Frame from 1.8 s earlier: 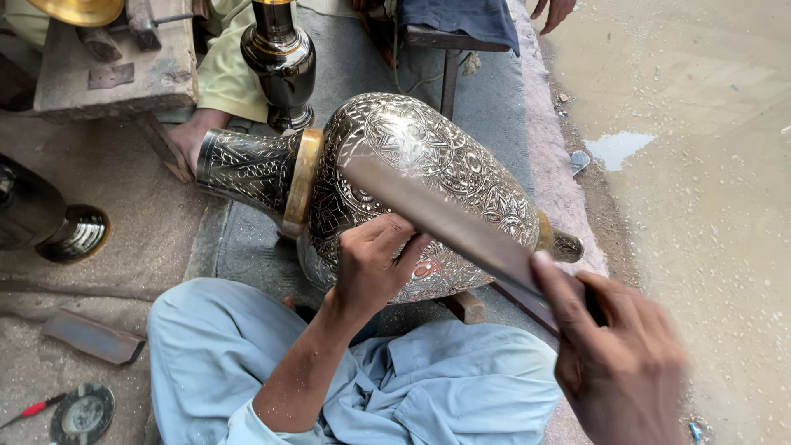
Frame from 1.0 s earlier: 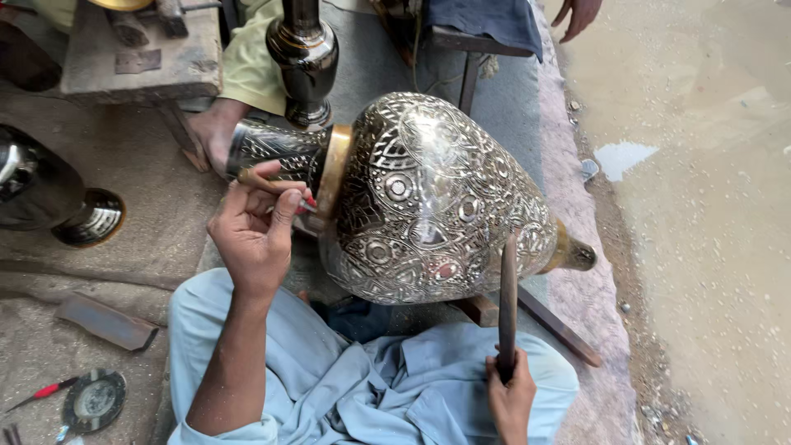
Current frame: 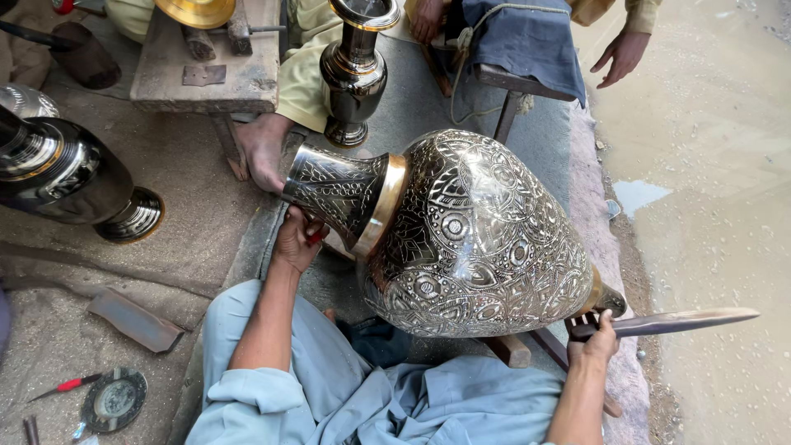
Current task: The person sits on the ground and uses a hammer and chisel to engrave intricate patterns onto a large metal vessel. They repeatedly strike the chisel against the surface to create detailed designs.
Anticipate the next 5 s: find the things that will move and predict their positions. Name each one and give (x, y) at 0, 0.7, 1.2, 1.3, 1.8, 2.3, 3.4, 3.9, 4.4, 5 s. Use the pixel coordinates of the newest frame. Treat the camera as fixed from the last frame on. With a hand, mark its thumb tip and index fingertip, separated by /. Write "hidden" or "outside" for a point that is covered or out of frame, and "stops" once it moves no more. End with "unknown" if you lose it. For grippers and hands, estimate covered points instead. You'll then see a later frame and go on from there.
flat wooden mallet stick: (661, 324) (633, 335) (616, 319) (628, 317) (698, 383) (673, 323) (644, 230) (612, 254) (675, 202) (693, 150)
small chisel with red band: (311, 231) (303, 224) (308, 229) (305, 231) (354, 256) (469, 195) (468, 213) (469, 211) (459, 216) (447, 216)
left hand: (293, 210)/(313, 199) (282, 204)/(295, 197) (300, 197)/(301, 196) (304, 198)/(303, 205) (352, 235)/(356, 228) (473, 220)/(477, 200) (462, 239)/(472, 218) (456, 239)/(476, 209) (452, 241)/(471, 219) (443, 239)/(461, 209)
right hand: (611, 308)/(608, 310) (615, 308)/(603, 295) (586, 299)/(574, 294) (589, 312)/(589, 316) (608, 377)/(607, 389) (601, 358)/(601, 365) (618, 295)/(633, 284) (619, 305)/(628, 280) (603, 276)/(609, 268) (605, 286)/(613, 275)

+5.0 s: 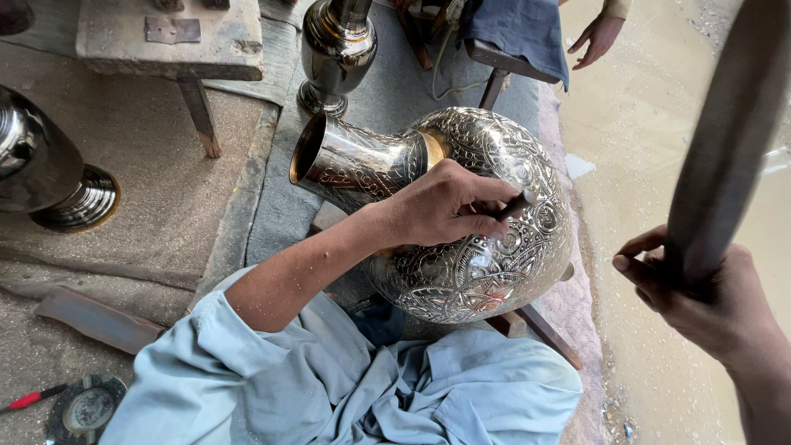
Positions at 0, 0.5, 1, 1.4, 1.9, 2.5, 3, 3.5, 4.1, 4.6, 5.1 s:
flat wooden mallet stick: (721, 155) (668, 206) (675, 237) (597, 224) (629, 226) (569, 211) (622, 206) (610, 193) (578, 228) (561, 241) (617, 187)
small chisel with red band: (512, 209) (509, 211) (501, 212) (498, 218) (485, 216) (482, 222) (472, 217) (471, 227) (461, 225) (457, 239) (460, 245)
left hand: (508, 233)/(526, 202) (502, 239)/(522, 204) (498, 237)/(513, 211) (494, 246)/(504, 224) (486, 240)/(486, 224) (485, 243)/(493, 225) (476, 238)/(478, 220) (471, 248)/(475, 230) (470, 244)/(471, 229) (465, 254)/(463, 238) (461, 259)/(465, 238)
right hand: (628, 272)/(634, 262) (656, 255)/(663, 249) (666, 268)/(661, 255) (639, 264)/(639, 253) (647, 252)/(636, 239) (632, 247)/(624, 238) (629, 252)/(631, 236) (629, 259)/(637, 238) (658, 277)/(649, 253) (658, 282)/(643, 257) (582, 272)/(582, 240)

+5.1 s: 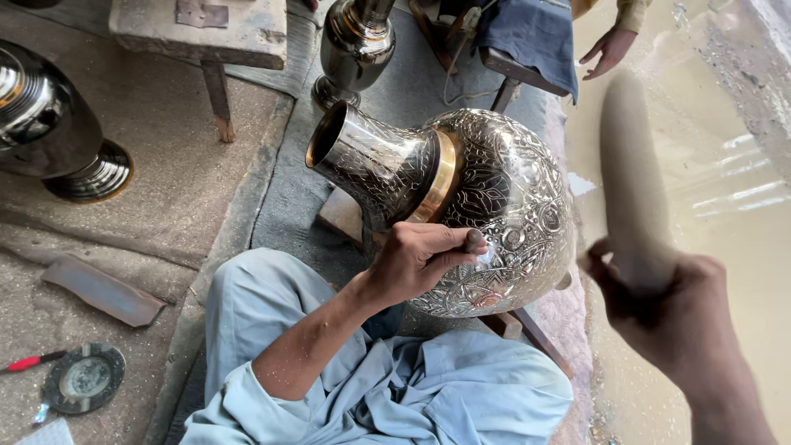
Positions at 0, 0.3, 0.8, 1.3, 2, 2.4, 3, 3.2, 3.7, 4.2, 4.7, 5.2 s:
flat wooden mallet stick: (634, 198) (561, 239) (537, 248) (516, 268) (521, 267) (492, 283) (523, 295) (591, 255) (563, 269) (615, 272) (615, 234) (613, 244)
small chisel with red band: (476, 242) (470, 241) (466, 250) (457, 260) (445, 271) (439, 279) (430, 291) (387, 208) (498, 214) (511, 222) (506, 223) (513, 230)
left hand: (476, 256)/(482, 236) (474, 258)/(475, 237) (470, 263)/(475, 248) (458, 262)/(458, 243) (461, 276)/(462, 258) (459, 277)/(460, 258) (458, 276)/(459, 267) (405, 221)/(398, 206) (510, 234)/(511, 218) (513, 240)/(515, 218) (510, 243)/(510, 220) (513, 244)/(520, 218)
right hand: (594, 276)/(596, 245) (649, 295)/(639, 264) (639, 298)/(633, 278) (619, 295)/(598, 271) (647, 307)/(646, 296) (610, 304)/(612, 280) (626, 338)/(626, 312) (565, 325)/(592, 300) (570, 331)/(599, 286) (648, 325)/(688, 270) (635, 314)/(660, 250) (643, 346)/(657, 282)

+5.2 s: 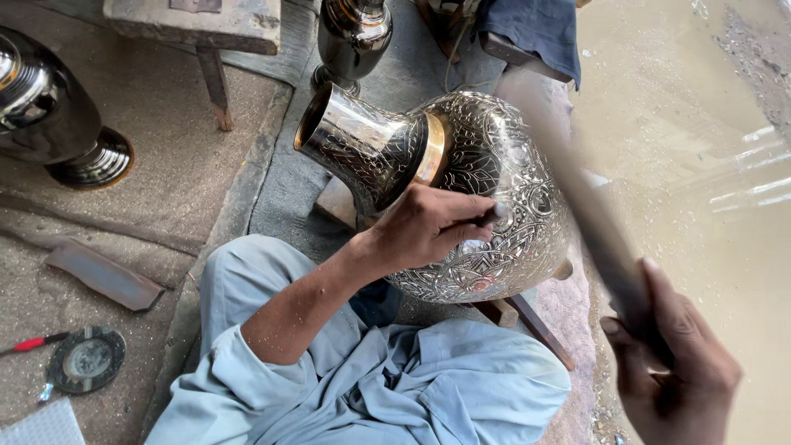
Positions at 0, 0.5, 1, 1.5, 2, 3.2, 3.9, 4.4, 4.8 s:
flat wooden mallet stick: (593, 229) (573, 246) (558, 245) (576, 216) (557, 236) (535, 289) (537, 213) (456, 214) (453, 243)
small chisel with red band: (491, 216) (483, 220) (468, 219) (475, 229) (466, 228) (424, 265) (431, 225) (418, 240) (419, 248)
left hand: (491, 230)/(498, 203) (485, 241)/(490, 211) (477, 239)/(476, 216) (477, 242)/(480, 220) (472, 243)/(471, 227) (460, 257)/(456, 245) (454, 228)/(448, 212) (452, 225)/(442, 217) (450, 234)/(441, 232)
right hand: (624, 332)/(636, 266) (627, 331)/(638, 267) (639, 334)/(642, 263) (603, 322)/(611, 258) (629, 338)/(627, 279) (642, 368)/(645, 320) (600, 289)/(602, 230) (600, 302)/(556, 225) (601, 314)/(553, 254)

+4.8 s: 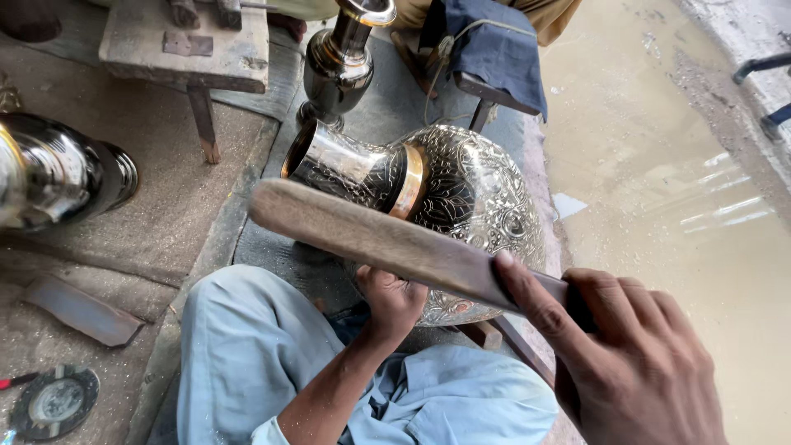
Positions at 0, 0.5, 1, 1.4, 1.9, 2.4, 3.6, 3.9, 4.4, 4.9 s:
flat wooden mallet stick: (433, 262) (503, 288) (471, 308) (509, 297) (465, 272) (519, 308) (496, 267) (517, 290) (554, 304) (514, 288)
small chisel with red band: (403, 268) (406, 278) (406, 279) (406, 279) hidden hidden (422, 274) (419, 284) (426, 273) (430, 275)
left hand: (432, 254)/(423, 253) (430, 263)/(427, 244) (442, 268)/(436, 250) (435, 257)/(436, 237) (436, 262)/(431, 252) (445, 263)/(448, 254) (450, 262)/(442, 256) (444, 262)/(446, 260) (451, 261)/(450, 250) (445, 261)/(448, 264)
right hand: (569, 324)/(522, 269) (606, 335)/(541, 281) (606, 364)/(562, 314) (597, 342)/(534, 286) (618, 335)/(550, 286) (625, 355)/(569, 301) (578, 332)/(548, 274) (591, 334)/(547, 279) (620, 337)/(578, 289) (636, 345)/(592, 294)

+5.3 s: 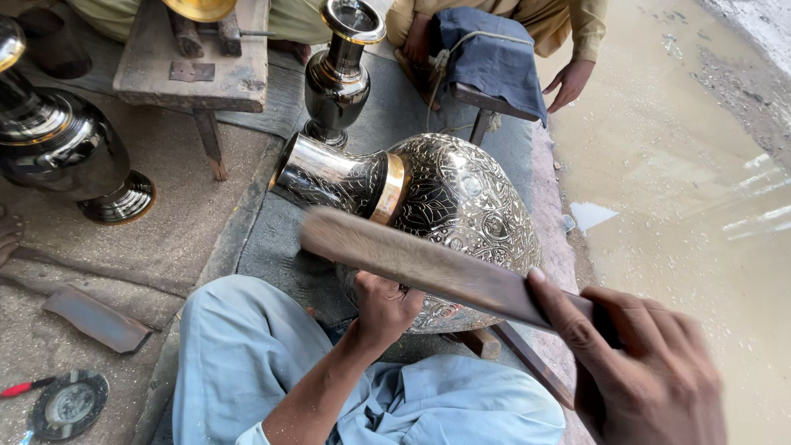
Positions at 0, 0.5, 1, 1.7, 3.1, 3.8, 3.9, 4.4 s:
flat wooden mallet stick: (476, 284) (533, 303) (536, 253) (476, 190) (486, 229) (486, 225) (406, 232) (466, 221)
small chisel with red band: (407, 282) (410, 284) (385, 234) (378, 233) (383, 270) (376, 261) stops
left hand: (428, 269)/(426, 259) (438, 273)/(437, 264) (402, 237)/(394, 236) (391, 236)/(386, 221) (401, 253)/(394, 243) stops
right hand: (592, 342)/(541, 283) (614, 345)/(566, 294) (542, 284)/(544, 272) (529, 203)/(507, 189) (468, 234)/(465, 216) (468, 216)/(499, 229) (439, 214)/(431, 201) (466, 214)/(478, 213)

